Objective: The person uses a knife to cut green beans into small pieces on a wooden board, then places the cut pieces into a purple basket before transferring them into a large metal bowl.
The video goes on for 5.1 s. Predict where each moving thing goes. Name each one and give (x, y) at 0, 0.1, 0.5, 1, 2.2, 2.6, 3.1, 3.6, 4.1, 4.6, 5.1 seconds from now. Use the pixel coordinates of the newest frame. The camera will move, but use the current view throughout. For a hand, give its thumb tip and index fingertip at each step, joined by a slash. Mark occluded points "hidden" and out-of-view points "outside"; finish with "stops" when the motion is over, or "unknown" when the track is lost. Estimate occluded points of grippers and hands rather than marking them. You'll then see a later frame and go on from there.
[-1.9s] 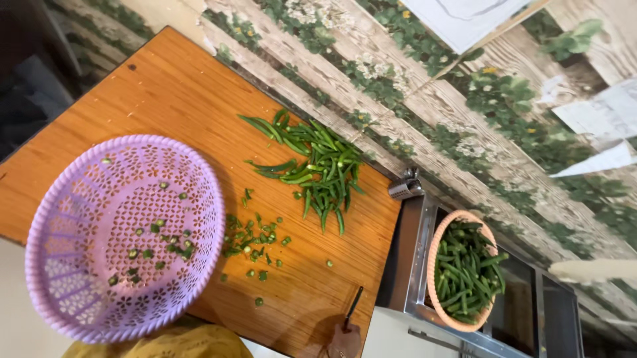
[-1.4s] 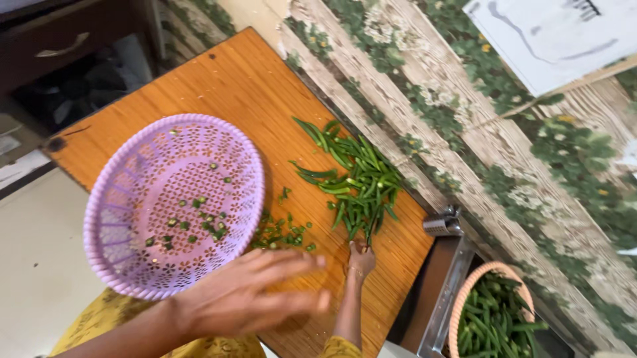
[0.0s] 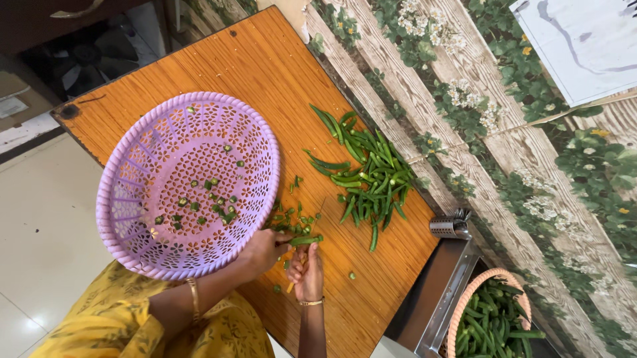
small kitchen knife: (307, 242) (304, 242) (295, 232) (228, 205) (217, 213) (340, 235) (398, 259) (322, 239) (299, 230) (270, 207) (229, 190)
green okra pod: (305, 240) (299, 240) (285, 235) (208, 211) (212, 212) hidden hidden hidden hidden hidden hidden
green okra pod: (374, 237) (374, 237) (374, 237) (374, 237) (374, 237) (374, 237) (382, 251) (298, 225) (280, 226) (234, 207) (181, 198)
left hand: (287, 247)/(292, 237) (286, 249)/(292, 239) (269, 240)/(271, 229) (195, 221)/(195, 212) (203, 216)/(203, 210) (276, 250)/(278, 248) (307, 256)/(311, 246) (294, 226)/(291, 209) (279, 227)/(273, 218) (232, 211)/(232, 209) (189, 203)/(188, 200)
right hand: (317, 246)/(302, 257) (315, 247)/(300, 260) (298, 241)/(283, 250) (227, 213)/(225, 230) (228, 212)/(226, 238) (336, 232)/(331, 245) (379, 256)/(383, 259) (320, 247)/(310, 245) (310, 237)/(293, 252) (268, 216)/(265, 226) (232, 197)/(226, 213)

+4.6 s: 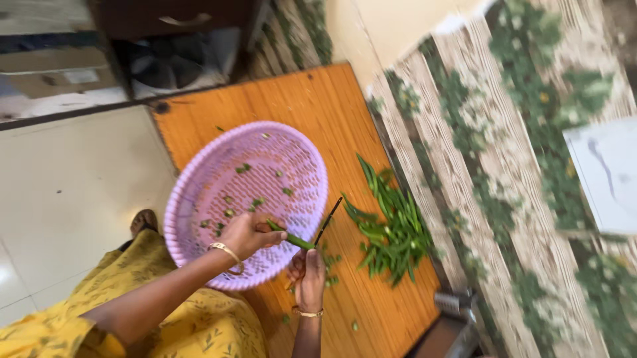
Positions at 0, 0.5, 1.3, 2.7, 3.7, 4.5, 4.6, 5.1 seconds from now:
small kitchen knife: (316, 243) (286, 216) (285, 237) (276, 238) (328, 277) (390, 280) (365, 273) (334, 287)
green okra pod: (292, 238) (229, 222) (228, 235) (244, 241) hidden hidden hidden hidden
green okra pod: hidden hidden hidden hidden hidden (379, 277) (344, 276) (328, 287)
left hand: (283, 238)/(282, 234) (251, 220)/(250, 216) (256, 233)/(254, 226) (268, 238)/(270, 231) (297, 283)/(308, 264) (316, 287)/(324, 272) (326, 286)/(335, 269) (324, 279)/(330, 272)
right hand: (312, 251)/(305, 259) (287, 223)/(276, 236) (291, 235)/(283, 257) (282, 239)/(277, 261) (310, 283)/(317, 281) (370, 281)/(374, 282) (348, 285)/(352, 280) (333, 296)/(318, 303)

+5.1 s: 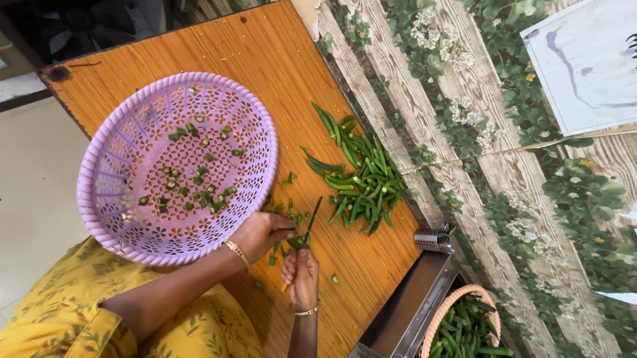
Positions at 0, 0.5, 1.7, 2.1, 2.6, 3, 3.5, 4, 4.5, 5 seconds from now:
small kitchen knife: (305, 240) (283, 224) (226, 208) (297, 235) (346, 206) (364, 225) (312, 246) (296, 239) (233, 194) (225, 193)
green okra pod: (296, 241) (270, 224) (218, 204) hidden hidden hidden hidden hidden hidden hidden
green okra pod: hidden hidden hidden hidden hidden (351, 218) (300, 241) (290, 235) (226, 201) (211, 199)
left hand: (290, 234)/(295, 226) (261, 220)/(267, 212) (214, 212)/(212, 206) (275, 257)/(283, 238) (274, 246)/(284, 238) (285, 249)/(294, 240) (292, 237)/(292, 234) (277, 236)/(277, 229) (209, 208)/(211, 203) (203, 204)/(203, 196)
right hand: (305, 249)/(292, 259) (276, 236)/(270, 242) (243, 208)/(224, 228) (283, 247)/(288, 241) (335, 211)/(345, 213) (350, 228)/(355, 227) (313, 252)/(300, 254) (302, 243)/(286, 252) (232, 202)/(233, 219) (223, 201)/(220, 220)

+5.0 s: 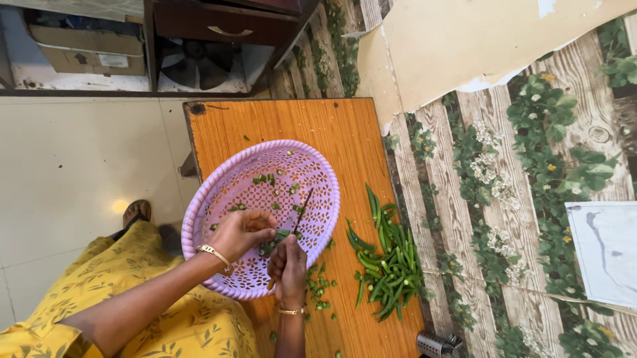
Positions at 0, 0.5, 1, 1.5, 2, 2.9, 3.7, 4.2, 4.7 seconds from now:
small kitchen knife: (295, 232) (311, 263) (380, 251) (381, 250) (356, 317) (336, 290) (316, 266) (302, 249) (309, 251)
small bunch of okra pods: hidden hidden hidden (375, 251) (348, 268) (330, 283) (305, 264) (295, 249) (298, 249)
left hand: (274, 236)/(275, 228) (280, 264)/(277, 258) (307, 290)/(322, 285) (315, 293)/(322, 286) (342, 277)/(345, 276) (323, 285)/(330, 273) (291, 261)/(299, 261) (286, 246)/(298, 244) (289, 244)/(292, 245)
right hand: (290, 238)/(281, 254) (335, 261)/(309, 275) (369, 256)/(376, 256) (373, 255)/(380, 253) (335, 298)/(346, 294) (345, 298)/(322, 310) (309, 272)/(300, 272) (300, 258)/(294, 265) (301, 260)/(294, 259)

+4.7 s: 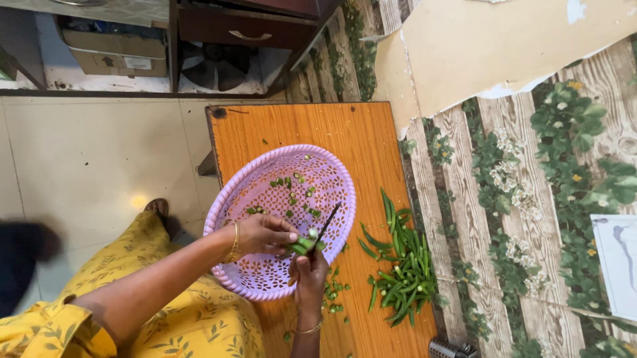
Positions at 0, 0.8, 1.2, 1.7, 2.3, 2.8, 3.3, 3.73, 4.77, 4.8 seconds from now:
small kitchen knife: (314, 247) (313, 247) (313, 247) (312, 254) (366, 295) (379, 277) (343, 298) (337, 293) (313, 237) (309, 239)
green okra pod: hidden hidden hidden hidden hidden (370, 267) (336, 270) (332, 291) (296, 237) (298, 240)
left hand: (293, 238)/(296, 240) (295, 239)/(302, 238) (295, 240)/(300, 238) (287, 255)/(288, 246) (315, 292)/(324, 284) (319, 285)/(327, 281) (327, 284)/(327, 272) (321, 285)/(325, 280) (286, 242)/(287, 237) (287, 241)/(288, 237)
right hand: (305, 255)/(297, 253) (303, 253)/(298, 263) (304, 252)/(297, 258) (312, 261)/(299, 267) (352, 292)/(352, 297) (367, 279)/(372, 281) (329, 295)/(330, 295) (343, 300)/(326, 307) (313, 243)/(303, 261) (311, 244)/(302, 261)

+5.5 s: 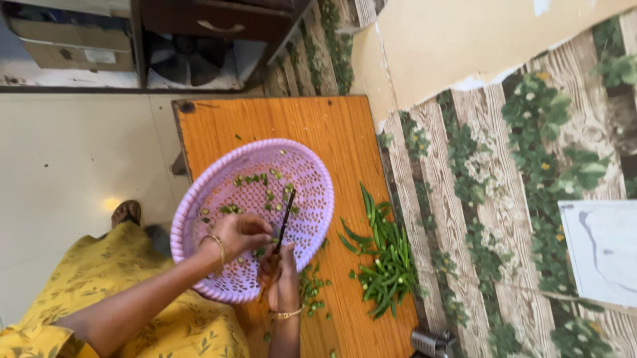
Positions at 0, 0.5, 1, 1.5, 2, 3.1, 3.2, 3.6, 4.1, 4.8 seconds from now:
purple plastic basket: (252, 220) (252, 220) (252, 220) (252, 220) (252, 220) (252, 220) (252, 220) (252, 220) (252, 220) (272, 213)
small kitchen knife: (280, 240) (365, 243) (364, 271) (339, 283) (322, 270) (270, 231) (269, 229) (279, 231) (324, 340) hidden
green okra pod: hidden hidden (336, 252) (329, 278) (316, 267) (273, 225) (271, 224) hidden hidden hidden
left hand: (267, 240)/(269, 234) (290, 302)/(303, 293) (318, 264)/(325, 245) (316, 278)/(325, 268) (306, 267)/(313, 259) (265, 227)/(267, 223) (263, 226)/(267, 221) (263, 233)/(265, 227) (275, 272)/(283, 250) (26, 182)/(30, 152)
right hand: (295, 246)/(276, 258) (354, 246)/(361, 245) (346, 267)/(348, 262) (347, 290)/(328, 288) (330, 281)/(309, 286) (282, 228)/(271, 246) (283, 228)/(272, 246) (291, 233)/(271, 246) (304, 333)/(308, 336) (342, 241)/(335, 240)

